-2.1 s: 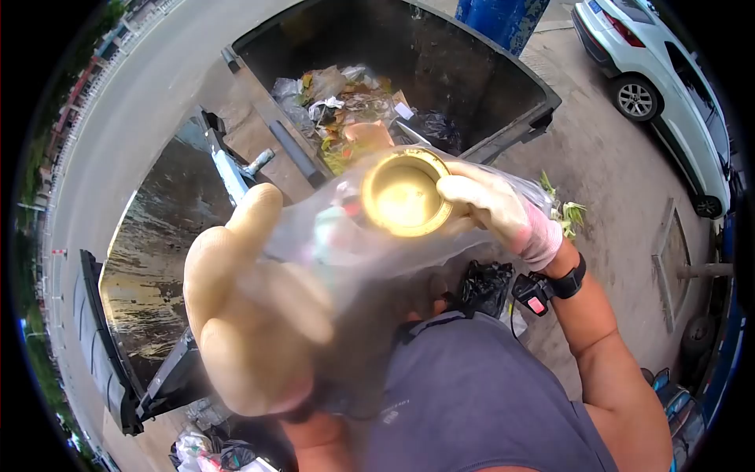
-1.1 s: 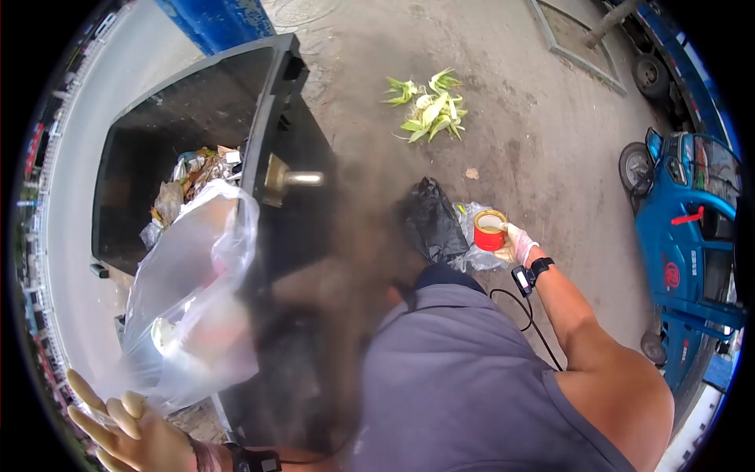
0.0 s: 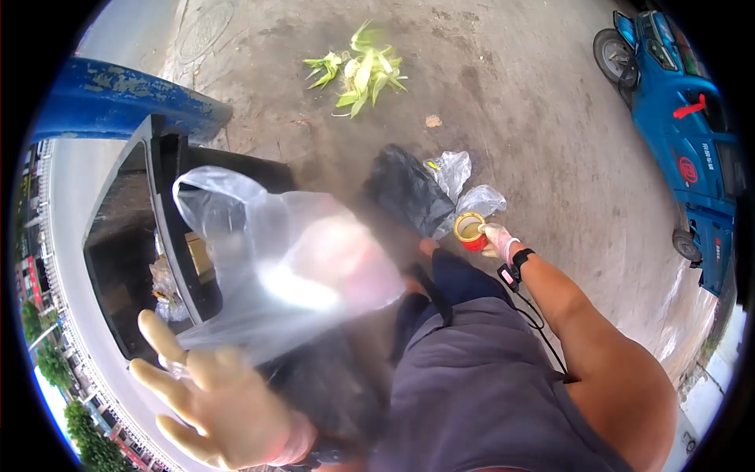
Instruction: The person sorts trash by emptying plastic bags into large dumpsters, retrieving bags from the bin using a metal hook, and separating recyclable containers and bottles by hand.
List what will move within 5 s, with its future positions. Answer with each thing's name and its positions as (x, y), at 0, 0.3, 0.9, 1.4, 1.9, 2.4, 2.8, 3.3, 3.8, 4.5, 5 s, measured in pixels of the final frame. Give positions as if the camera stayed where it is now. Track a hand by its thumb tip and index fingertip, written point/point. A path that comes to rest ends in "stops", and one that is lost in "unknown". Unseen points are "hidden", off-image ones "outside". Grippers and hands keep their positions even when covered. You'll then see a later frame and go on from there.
red can with gold rim: (471, 231) (447, 219) (419, 196) stops
clear plastic bag: (289, 265) (323, 200) (345, 188) (349, 195) (354, 212) (331, 198) (336, 205) (338, 207) (343, 207) (353, 235) (332, 234)
small bottle with red cap: hidden hidden (346, 185) (340, 186) (334, 187) (329, 188) (334, 192) (335, 197) (340, 201) hidden hidden
left hand: (165, 419)/(134, 346) (257, 278)/(262, 242) (316, 231)/(326, 220) (321, 236)/(332, 227) (310, 243)/(323, 228) (313, 230)/(318, 220) (317, 230)/(318, 226) (331, 237)/(325, 234) (330, 244)/(325, 233) (313, 247)/(318, 235) (303, 252)/(311, 239)
right hand: (479, 227)/(479, 229) (451, 215)/(454, 215) (432, 188)/(432, 180) (359, 225)/(359, 208) (377, 207)/(382, 211) (366, 216)/(366, 215) (370, 228)/(361, 220) (362, 233)/(359, 231) (345, 244)/(341, 240) (368, 241)/(372, 234) (330, 246)/(329, 245)

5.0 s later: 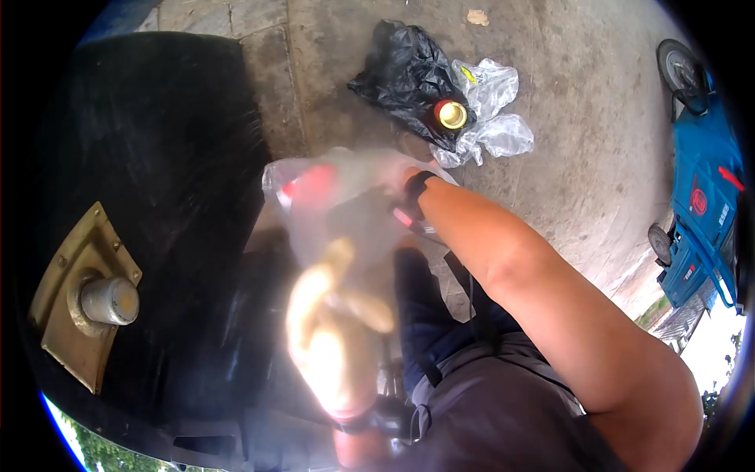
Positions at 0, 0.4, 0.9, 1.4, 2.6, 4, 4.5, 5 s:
clear plastic bag: (344, 201) (326, 200) (354, 192) (347, 186) (345, 170) (364, 132) (366, 130) (386, 144)
small bottle with red cap: hidden hidden hidden (386, 130) (416, 150) (496, 134) (467, 90) (469, 94)
left hand: (315, 334)/(318, 257) (283, 366)/(294, 293) (281, 322)/(290, 255) (280, 291)/(292, 237) (291, 276)/(302, 219) (311, 228)/(313, 198) (311, 216)/(314, 196) (327, 238)/(337, 199)
right hand: (322, 201)/(315, 194) (321, 164)/(318, 151) (366, 159)/(376, 148) (371, 143)/(386, 118) (405, 157)/(415, 123) (489, 134)/(498, 135) (459, 91)/(475, 89) (454, 113)/(438, 115)

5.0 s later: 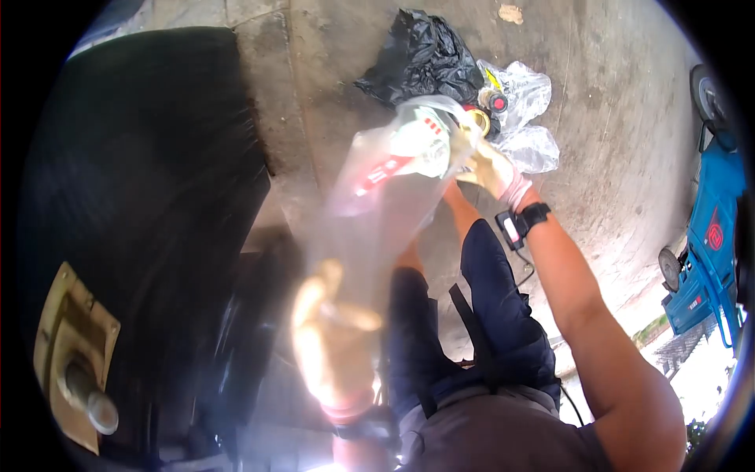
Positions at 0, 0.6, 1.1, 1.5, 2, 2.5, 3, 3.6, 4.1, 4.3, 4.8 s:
clear plastic bag: (387, 183) outside hidden hidden outside (222, 467) outside outside outside outside outside
right hand: (477, 136)/(457, 132) (609, 217)/(563, 181) unknown

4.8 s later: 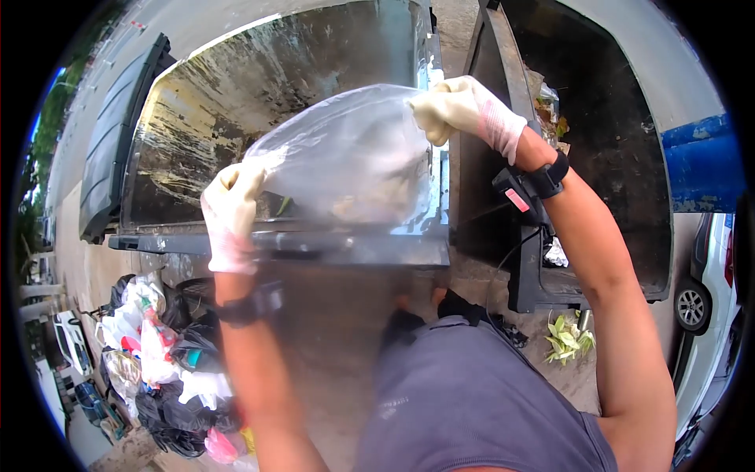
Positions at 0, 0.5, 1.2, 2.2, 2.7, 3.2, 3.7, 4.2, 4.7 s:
clear plastic bag: (348, 153) (297, 133) (300, 132) (316, 123) (325, 151) (339, 139) (465, 139) (646, 338) (563, 415)
left hand: (257, 163)/(260, 168) (209, 167)/(211, 166) (234, 162)/(230, 164) (232, 194)/(235, 196) (272, 215)/(249, 198) (342, 208)/(327, 174) (566, 247)/(573, 226) (631, 335)/(642, 317) (575, 318)/(585, 296)
right hand: (409, 100)/(419, 116) (352, 87)/(366, 106) (362, 101)/(375, 112) (343, 108)/(329, 95) (355, 139)/(345, 126) (336, 236)/(324, 191) (544, 278)/(570, 225) (634, 358)/(632, 355) (534, 424)/(533, 423)

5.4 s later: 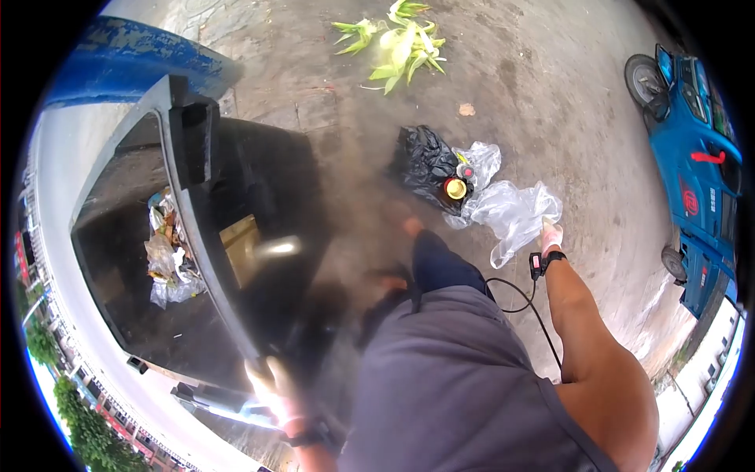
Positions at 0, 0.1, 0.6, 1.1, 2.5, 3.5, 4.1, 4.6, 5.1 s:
clear plastic bag: (514, 215) (507, 215) (352, 369) hidden hidden hidden hidden hidden hidden
black plastic bag with food scraps: (254, 211) (254, 211) (254, 211) (254, 211) (254, 222) (222, 262) (169, 398) outside outside
left hand: (269, 359)/(249, 355) (269, 360)/(248, 356) (257, 395)/(233, 389) (256, 390)/(238, 385) (267, 381)/(262, 374) (261, 383)/(246, 374) (239, 396)/(224, 394) outside outside
right hand: (545, 215)/(550, 222) (544, 213)/(549, 217) (438, 79)/(442, 60) (103, 362)/(103, 352) (262, 215)/(261, 212) (219, 262)/(222, 256) (132, 409)/(140, 401) outside outside

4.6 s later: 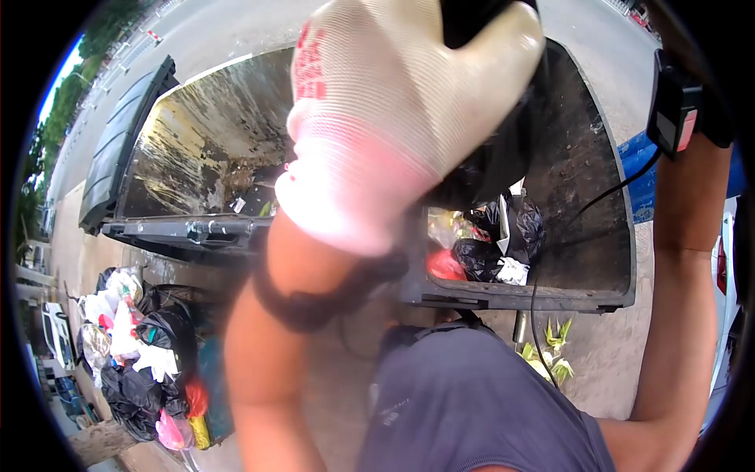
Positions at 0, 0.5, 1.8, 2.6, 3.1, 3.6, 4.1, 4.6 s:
black plastic bag with food scraps: (484, 136) (247, 132) (220, 142) (340, 146) (271, 131) (226, 135) (231, 138) (225, 138)
left hand: (544, 22)/outside (223, 156)/(225, 118) (226, 188)/(229, 139) (274, 108)/(278, 109) (209, 130)/(213, 111) (218, 122)/(223, 123) (239, 151)/(246, 139) (239, 130)/(242, 131)
right hand: (636, 19)/outside outside (359, 14)/(344, 3) (431, 195)/(432, 175) (383, 173)/(387, 178) (261, 105)/(267, 116) (244, 103)/(248, 111) (230, 102)/(234, 111)

